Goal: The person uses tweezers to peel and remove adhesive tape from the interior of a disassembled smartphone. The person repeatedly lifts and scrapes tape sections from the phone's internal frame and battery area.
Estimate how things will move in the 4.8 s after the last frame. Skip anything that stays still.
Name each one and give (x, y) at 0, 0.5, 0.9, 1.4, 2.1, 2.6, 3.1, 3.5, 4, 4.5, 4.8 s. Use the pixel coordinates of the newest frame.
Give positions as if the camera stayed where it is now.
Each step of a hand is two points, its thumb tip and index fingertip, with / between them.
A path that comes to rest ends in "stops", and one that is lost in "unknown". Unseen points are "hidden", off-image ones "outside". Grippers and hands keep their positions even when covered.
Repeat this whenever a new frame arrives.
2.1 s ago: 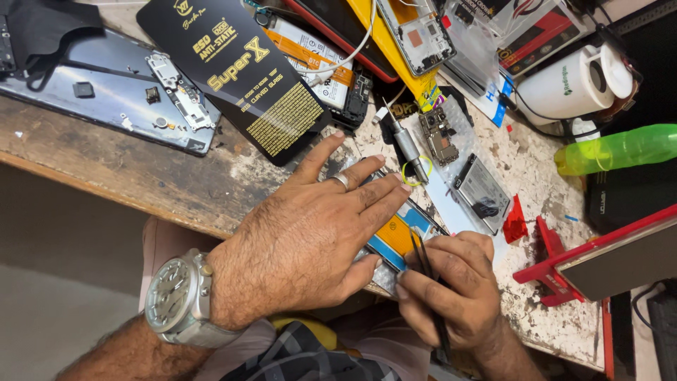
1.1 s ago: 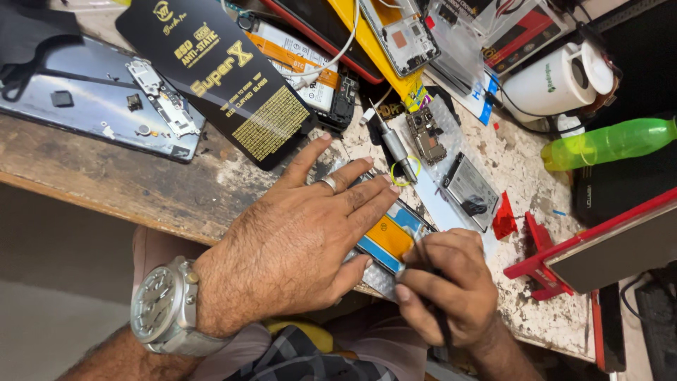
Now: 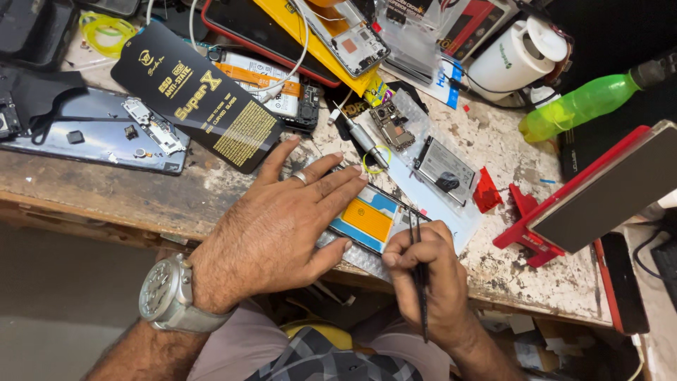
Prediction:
black tweezers: (420, 273) (434, 329) (408, 276) (382, 273) (384, 277) (394, 277) (396, 266) (392, 259) (394, 258) stops
right hand: (393, 259)/(407, 257) (402, 332)/(432, 341) (379, 269)/(391, 266) (381, 282)/(373, 276) (351, 303)/(366, 272) (361, 300)/(380, 270) (362, 273)/(367, 249) (358, 306)/(367, 246) (365, 327)/(372, 245) (365, 322)/(371, 244) (366, 320)/(374, 244)

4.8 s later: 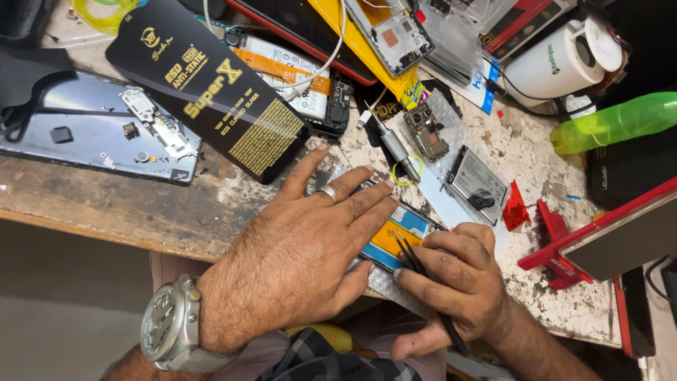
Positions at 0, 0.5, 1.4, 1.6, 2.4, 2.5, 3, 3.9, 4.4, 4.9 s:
black tweezers: (431, 294) (433, 296) (488, 362) (496, 351) (471, 327) (479, 330) (461, 325) (452, 329) (439, 324) (435, 319)
phone frame with blue tape and orange flex cable: (384, 233) (384, 233) (413, 255) (418, 247) (416, 245) (417, 244) (417, 241) (412, 243) stops
left hand: (366, 269)/(383, 197) (366, 271)/(381, 198) (392, 289)/(399, 203) (403, 287)/(397, 201) (402, 286)/(392, 203) (402, 286)/(393, 202) (402, 285)/(393, 199) (399, 287)/(389, 202) stops
right hand: (389, 359)/(403, 273) (389, 356)/(406, 278) (454, 336)/(481, 329) (469, 330)/(494, 323) (443, 313)/(455, 305) (444, 312)/(456, 305) (433, 310)/(444, 300) (428, 313)/(441, 305) (422, 314)/(436, 307) (417, 312)/(432, 306)

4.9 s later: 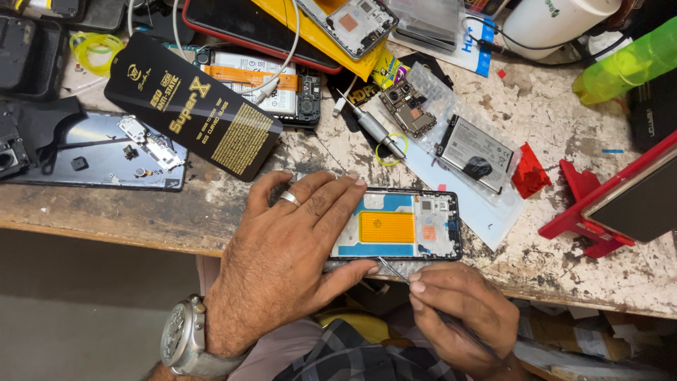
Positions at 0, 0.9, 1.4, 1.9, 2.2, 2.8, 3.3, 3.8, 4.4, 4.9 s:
black tweezers: (428, 298) (502, 307) (512, 309) (515, 303) (517, 305) (513, 299) (514, 301) (493, 304) (429, 304) (425, 301)
phone frame with blue tape and orange flex cable: (381, 224) (398, 226) (416, 226) (410, 227) (412, 227) (410, 224) (412, 226) (401, 226) (384, 220) (381, 220)
left hand: (372, 268)/(353, 186) (381, 273)/(379, 230) (384, 271)/(381, 261) (391, 271)/(386, 258) (393, 267)/(393, 254) (383, 265)/(384, 247) (354, 258)/(351, 246) (352, 271)/(324, 227) (347, 264)/(337, 169) (343, 260)/(336, 170)
right hand: (412, 293)/(421, 284) (470, 288)/(483, 274) (481, 281)/(478, 269) (480, 279)/(477, 260) (479, 276)/(477, 257) (476, 273)/(475, 252) (475, 274)/(474, 254) (441, 278)/(454, 265) (404, 295)/(399, 285) (398, 301)/(395, 284)

